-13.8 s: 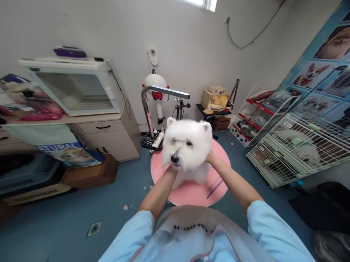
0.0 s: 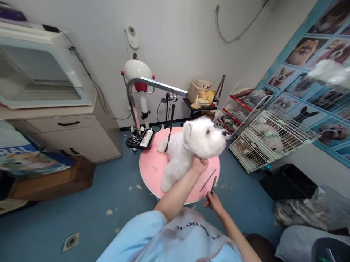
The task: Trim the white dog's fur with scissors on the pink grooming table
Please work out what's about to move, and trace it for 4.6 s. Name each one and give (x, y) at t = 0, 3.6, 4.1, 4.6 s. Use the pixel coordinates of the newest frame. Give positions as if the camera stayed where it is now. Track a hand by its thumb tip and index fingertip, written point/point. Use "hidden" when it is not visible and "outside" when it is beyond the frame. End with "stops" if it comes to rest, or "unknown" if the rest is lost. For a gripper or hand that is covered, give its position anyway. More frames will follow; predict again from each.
metal grooming scissors: (213, 188) (217, 176) (205, 171) (206, 195)
thin grooming comb: (208, 180) hidden (199, 155) (198, 170)
right hand: (207, 189)/(207, 197) (212, 165)/(208, 164) (210, 177)/(207, 180) (206, 183)/(205, 185)

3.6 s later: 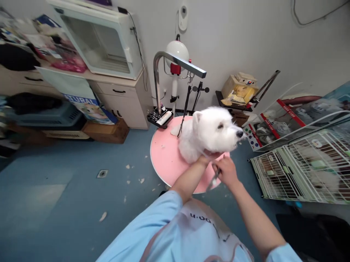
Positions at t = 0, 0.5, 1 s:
metal grooming scissors: (214, 180) (203, 169) (195, 193)
thin grooming comb: hidden (203, 150) (197, 165)
right hand: (213, 165)/(210, 164) (204, 177)/(201, 178) (200, 181)/(199, 182)

